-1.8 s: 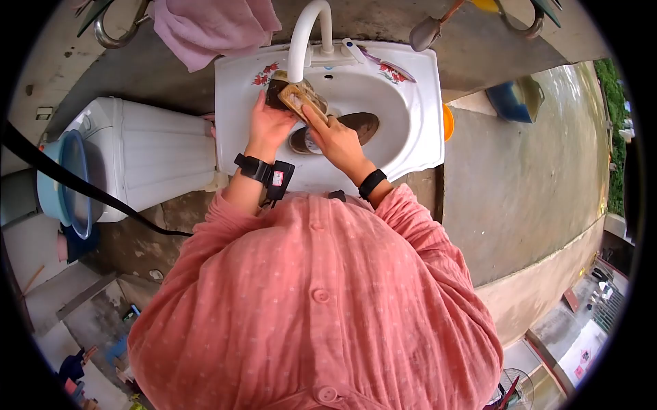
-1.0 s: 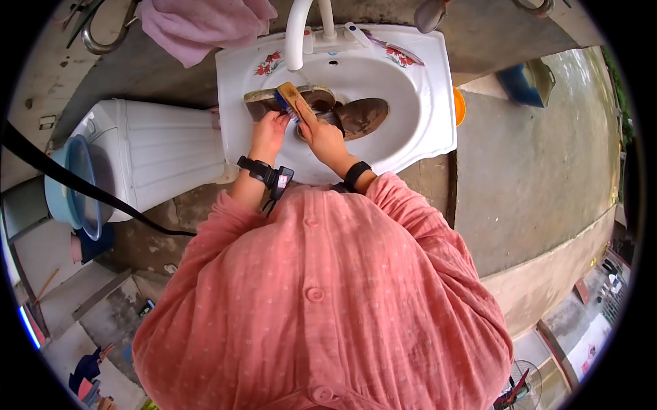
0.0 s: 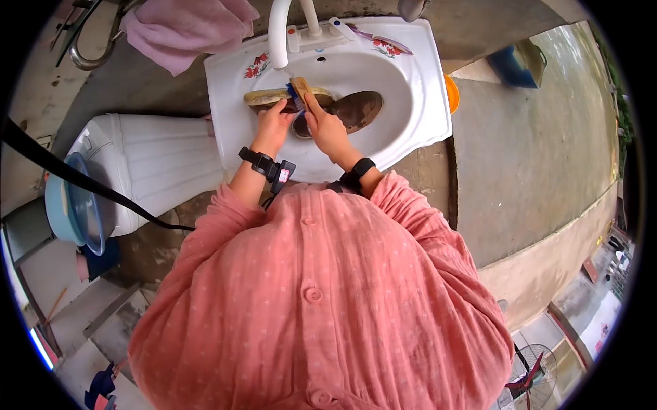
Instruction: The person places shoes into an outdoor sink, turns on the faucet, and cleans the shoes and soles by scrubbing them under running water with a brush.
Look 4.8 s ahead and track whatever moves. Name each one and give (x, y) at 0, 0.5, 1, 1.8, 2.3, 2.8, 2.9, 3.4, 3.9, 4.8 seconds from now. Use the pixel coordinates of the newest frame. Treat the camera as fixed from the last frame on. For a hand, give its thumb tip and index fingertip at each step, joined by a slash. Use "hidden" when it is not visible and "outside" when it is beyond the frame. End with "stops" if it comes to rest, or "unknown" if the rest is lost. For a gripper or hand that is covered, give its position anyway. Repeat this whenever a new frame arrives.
brown slip-on shoe with yellow sole: (282, 100) (287, 93) (289, 87) (293, 85) (290, 91) (293, 89) (289, 88) (290, 84) (291, 86) (303, 113)
wooden scrub brush with blue bristles: (304, 95) (308, 94) (313, 101) (320, 84) (314, 76) (306, 57) (311, 85) (309, 89) (330, 105) (342, 103)
left hand: (284, 98)/(287, 95) (292, 97)/(294, 93) (275, 74)/(287, 70) (273, 65)/(285, 57) (279, 75)/(289, 69) (282, 74)/(292, 66) (265, 68)/(276, 62) (272, 77)/(291, 68) (264, 63)/(282, 60) (289, 123)/(276, 99)
right hand: (309, 116)/(311, 96) (313, 120)/(315, 99) (322, 132)/(318, 105) (326, 113)/(324, 85) (315, 110)/(311, 76) (308, 90)/(306, 59) (319, 116)/(312, 88) (323, 121)/(313, 94) (345, 133)/(335, 107) (346, 122)/(351, 111)

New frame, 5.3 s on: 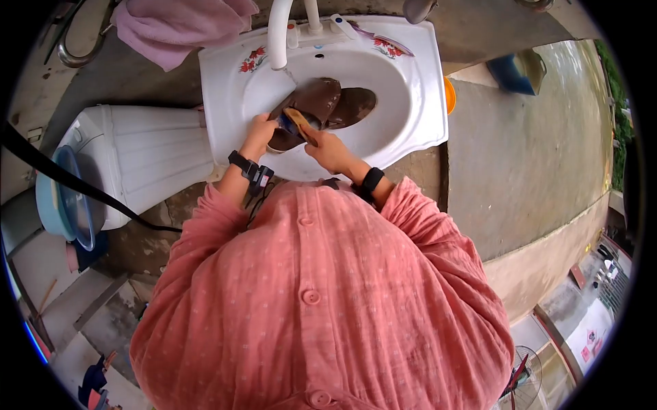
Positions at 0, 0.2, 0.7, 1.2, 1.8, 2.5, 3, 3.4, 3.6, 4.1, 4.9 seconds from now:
brown slip-on shoe with yellow sole: (306, 110) (307, 111) (296, 114) (295, 93) (290, 90) (274, 86) (276, 77) (283, 71) (284, 70) (263, 88) (279, 101)
wooden scrub brush with blue bristles: (301, 125) (321, 118) (312, 115) (310, 87) (299, 79) (287, 87) (295, 100) (309, 118) (305, 114) (317, 95) (296, 96)
left hand: (277, 124)/(282, 118) (280, 122)/(286, 117) (270, 116)/(288, 114) (274, 91)/(298, 85) (270, 91)/(291, 87) (259, 86)/(281, 82) (247, 75)/(272, 70) (268, 74)/(261, 63) (278, 79)/(265, 65) (234, 92)/(259, 82) (255, 99)/(278, 91)
right hand: (308, 149)/(305, 128) (323, 129)/(324, 112) (329, 138)/(327, 120) (312, 81)/(312, 70) (300, 81)/(300, 73) (305, 95)/(300, 82) (316, 113)/(301, 105) (321, 123)/(311, 115) (314, 130)/(310, 120) (347, 128)/(342, 104) (313, 106)/(307, 97)

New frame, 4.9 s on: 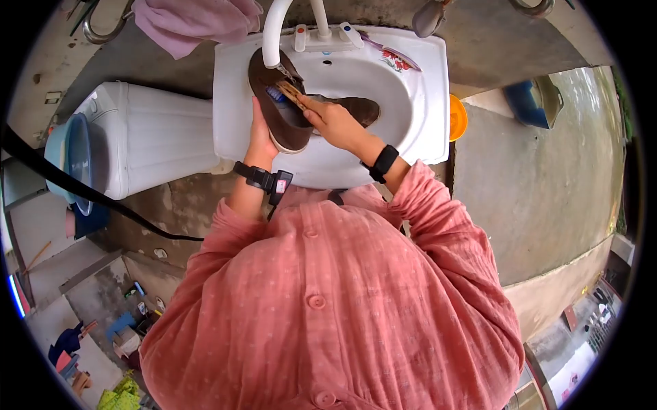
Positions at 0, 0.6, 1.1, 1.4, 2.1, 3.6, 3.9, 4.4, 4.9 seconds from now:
brown slip-on shoe with yellow sole: (279, 100) (284, 99) (295, 98) (293, 98) (277, 94) (297, 98) (289, 107) (305, 125) (307, 132)
wooden scrub brush with blue bristles: (294, 97) (298, 105) (308, 89) (306, 89) (290, 100) (311, 95) (310, 105) (304, 109) (311, 96)
left hand: (256, 96)/(280, 91) (258, 94)/(282, 89) (271, 94)/(293, 91) (267, 97)/(293, 91) (253, 94)/(278, 87) (273, 95)/(295, 92) (281, 107)/(286, 97) (301, 132)/(304, 112) (302, 134)/(304, 111)
right hand: (308, 108)/(305, 99) (325, 113)/(318, 100) (311, 97)/(309, 79) (314, 102)/(309, 86) (309, 121)/(303, 102) (319, 109)/(320, 91) (327, 122)/(320, 107) (329, 139)/(322, 118) (319, 119)/(318, 104)

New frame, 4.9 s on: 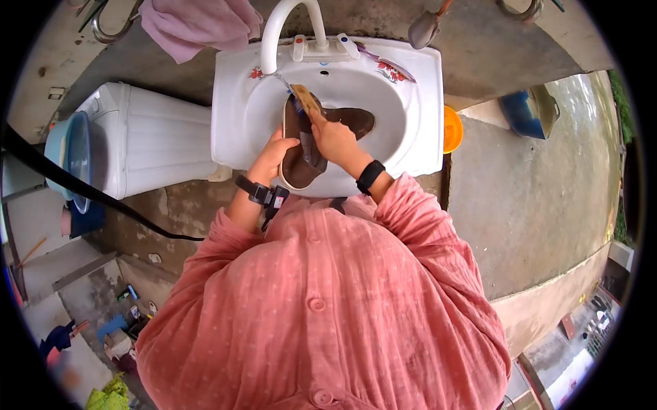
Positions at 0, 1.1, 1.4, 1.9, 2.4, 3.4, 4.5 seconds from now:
brown slip-on shoe with yellow sole: (303, 140) (292, 137) (292, 133) (295, 129) (299, 137) (287, 129) (261, 98)
wooden scrub brush with blue bristles: (307, 105) (299, 117) (338, 105) (305, 117) (312, 105) (303, 96) (288, 114)
left hand: (297, 142)/(300, 120) (289, 139)/(292, 119) (282, 136)/(285, 123) (290, 113)/(299, 117) (292, 124)/(294, 122) (277, 113)/(275, 114) (262, 100)/(270, 95)
right hand: (314, 127)/(314, 113) (307, 146)/(308, 128) (349, 127)/(349, 114) (313, 156)/(315, 131) (322, 135)/(323, 116) (313, 120)/(315, 104) (289, 146)/(298, 126)

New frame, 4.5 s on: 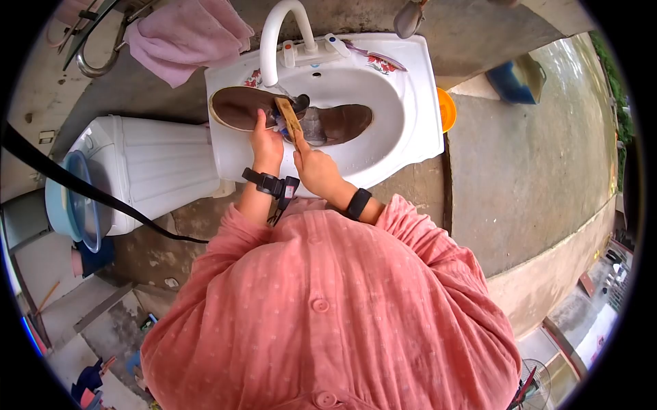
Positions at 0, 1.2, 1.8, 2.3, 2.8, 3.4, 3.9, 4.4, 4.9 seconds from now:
brown slip-on shoe with yellow sole: (259, 109) (295, 140) (296, 134) (291, 129) (271, 124) (283, 117) (284, 111) stops
wooden scrub brush with blue bristles: (289, 121) (294, 111) (317, 103) (315, 108) (296, 112) (306, 107) (300, 105) (320, 101) (316, 104)
left hand: (261, 111)/(266, 104) (288, 133)/(298, 128) (277, 113)/(298, 116) (278, 125)/(288, 116) (253, 122)/(258, 118) (283, 121)/(279, 112) (271, 103)/(279, 102) stops
right hand: (296, 152)/(301, 131) (311, 139)/(307, 121) (335, 122)/(326, 112) (322, 129)/(318, 116) (317, 148)/(314, 120) (321, 139)/(320, 116) (317, 142)/(316, 115) (331, 130)/(332, 109) (326, 135)/(328, 113)

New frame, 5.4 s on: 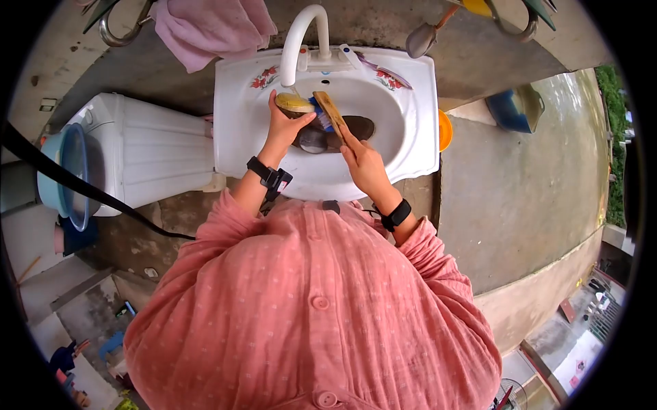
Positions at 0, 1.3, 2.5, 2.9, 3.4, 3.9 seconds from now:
brown slip-on shoe with yellow sole: (296, 106) (301, 131) (303, 117) (302, 123) (303, 127) (300, 133)
wooden scrub brush with blue bristles: (332, 115) (305, 119) (315, 116) (336, 119) (328, 125) (333, 123)
left hand: (313, 114)/(279, 93) (290, 142)/(286, 128) (283, 124)/(284, 110) (278, 123)/(278, 120) (274, 126)/(278, 123) (267, 135)/(272, 134)
right hand: (346, 148)/(346, 127) (323, 151)/(320, 127) (329, 145)/(329, 123) (342, 141)/(344, 124) (333, 147)/(337, 130) (336, 142)/(340, 131)

